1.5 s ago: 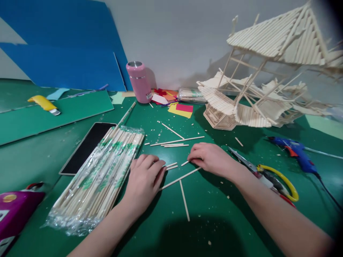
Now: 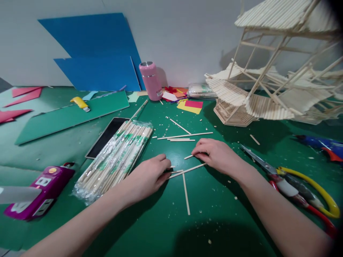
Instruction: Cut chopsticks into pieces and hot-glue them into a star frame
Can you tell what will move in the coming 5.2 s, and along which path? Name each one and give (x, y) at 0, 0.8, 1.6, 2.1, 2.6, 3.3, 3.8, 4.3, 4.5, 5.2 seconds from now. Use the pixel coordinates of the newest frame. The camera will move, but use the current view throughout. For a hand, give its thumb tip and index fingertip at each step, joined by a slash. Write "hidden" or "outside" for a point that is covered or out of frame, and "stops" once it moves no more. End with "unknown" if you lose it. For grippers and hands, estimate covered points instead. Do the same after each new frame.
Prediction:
short chopstick piece: (165, 161) (171, 158) (167, 159) stops
short chopstick piece: (174, 171) (179, 164) (178, 169) (175, 172) (175, 173) (175, 173) (177, 172) stops
short chopstick piece: (191, 156) (190, 156) (195, 159) (194, 160) (192, 161) (192, 162) (193, 160) stops
left hand: (170, 172)/(169, 175) (178, 165)/(179, 167) (177, 175)/(178, 169) (171, 177)/(171, 175) (169, 177)/(170, 177) (169, 177)/(171, 174) (169, 177)/(176, 175) stops
right hand: (196, 154)/(192, 157) (195, 154)/(192, 158) (202, 157)/(195, 158) (198, 167)/(191, 160) (198, 167)/(192, 163) (198, 167)/(192, 163) (197, 166)/(192, 163) (197, 166)/(191, 164) (203, 164)/(195, 157) (210, 162)/(203, 161)

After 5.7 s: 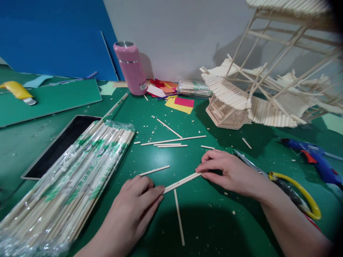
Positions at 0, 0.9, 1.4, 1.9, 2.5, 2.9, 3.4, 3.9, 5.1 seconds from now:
short chopstick piece: (169, 187) (169, 188) (159, 194) (160, 194) (161, 193) (177, 182) stops
short chopstick piece: (189, 177) (193, 175) (194, 176) (194, 176) (194, 176) (191, 176) (196, 173) stops
medium chopstick piece: (179, 216) (179, 216) (179, 216) (179, 216) (179, 216) (179, 216) (179, 216) (179, 216) (186, 212)
left hand: (159, 197)/(168, 192) (160, 199)/(168, 189) (140, 215)/(145, 201) (141, 219)/(147, 205) (140, 219)/(146, 205) (142, 221)/(144, 199) (177, 202)/(179, 189) (170, 195)/(175, 188) (171, 195)/(174, 190)
right hand: (204, 175)/(195, 175) (206, 177)/(196, 171) (203, 182)/(196, 172) (203, 182)/(195, 171) (204, 183)/(196, 172) (207, 179)/(197, 168) (224, 156)/(213, 151) (194, 197)/(200, 205) (187, 200)/(192, 210)

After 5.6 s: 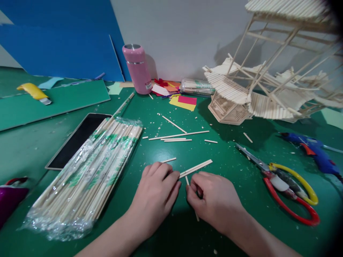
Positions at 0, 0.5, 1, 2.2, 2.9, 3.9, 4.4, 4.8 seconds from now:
blue hot glue gun: (313, 148) (313, 148) (313, 148) (313, 148) (313, 148) (311, 146) (295, 156) (278, 167)
right hand: (192, 186)/(198, 195) (192, 186)/(197, 194) (191, 186)/(197, 195) (296, 186)/(292, 181) (290, 179)/(290, 172) (306, 151)/(320, 155) unknown

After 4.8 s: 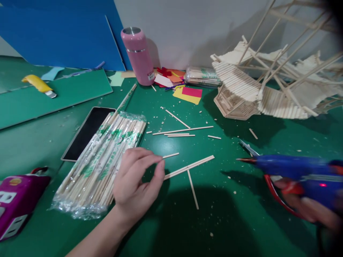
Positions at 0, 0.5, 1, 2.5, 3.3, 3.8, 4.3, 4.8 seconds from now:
blue hot glue gun: (280, 164) (246, 181) (244, 179) (238, 180) (234, 177) stops
left hand: (162, 164)/(165, 161) (181, 173)/(184, 176) (181, 172)/(182, 176) (182, 169)/(181, 177) stops

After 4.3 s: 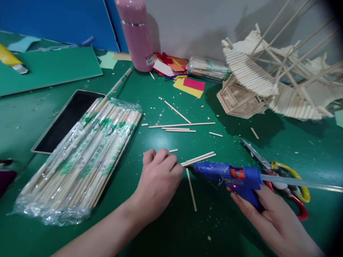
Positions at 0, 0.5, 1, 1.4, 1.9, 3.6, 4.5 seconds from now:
blue hot glue gun: (236, 178) (237, 178) (245, 173) (261, 170) (262, 171) (300, 156) (287, 162)
medium chopstick piece: (191, 189) (191, 189) (191, 189) (191, 189) (189, 179) (192, 188) (191, 187)
left hand: (179, 168)/(178, 176) (179, 168)/(177, 176) (178, 168)/(177, 175) (183, 172)/(185, 175) (204, 205)/(198, 195) (180, 171)/(180, 170) (180, 171)/(181, 172)
right hand: (239, 202)/(229, 188) (240, 203)/(230, 187) (240, 196)/(235, 180) (255, 194)/(254, 183) (256, 194)/(256, 186) (298, 176)/(299, 165) (196, 187)/(197, 195)

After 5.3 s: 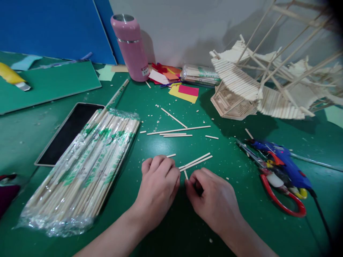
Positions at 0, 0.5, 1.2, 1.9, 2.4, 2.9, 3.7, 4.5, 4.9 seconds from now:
short chopstick piece: (167, 156) (167, 156) (167, 156) (166, 157) (170, 153) (180, 163) (180, 165) (178, 169) (178, 172)
medium chopstick piece: (188, 183) (188, 183) (190, 190) (190, 190) (190, 190) (190, 188) (188, 184) stops
left hand: (178, 174)/(180, 177) (176, 174)/(179, 179) (168, 164)/(169, 164) (165, 156)/(163, 163) (169, 157)/(170, 161) (176, 168)/(181, 165) (177, 167)/(181, 170) (178, 171)/(182, 177) (178, 172)/(181, 179)
right hand: (191, 183)/(193, 189) (192, 182)/(194, 188) (202, 179)/(205, 191) (213, 179)/(211, 186) (203, 186)/(202, 192) (195, 186)/(198, 193) (192, 183)/(195, 190) stops

